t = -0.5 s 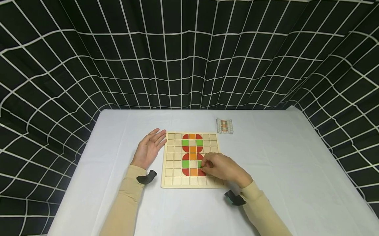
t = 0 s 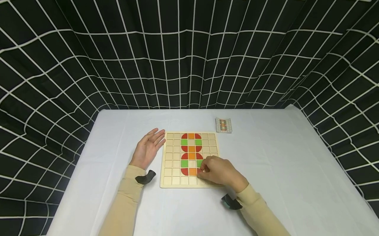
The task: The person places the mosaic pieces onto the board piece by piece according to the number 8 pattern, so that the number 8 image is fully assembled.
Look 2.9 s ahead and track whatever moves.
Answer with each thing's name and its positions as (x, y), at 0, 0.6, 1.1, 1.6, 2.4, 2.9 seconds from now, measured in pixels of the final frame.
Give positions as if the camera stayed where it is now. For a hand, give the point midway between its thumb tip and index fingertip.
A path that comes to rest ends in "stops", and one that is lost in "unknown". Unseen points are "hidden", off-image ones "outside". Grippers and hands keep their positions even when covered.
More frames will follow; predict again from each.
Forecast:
right hand: (205, 174) (202, 170) (204, 166) (204, 170) stops

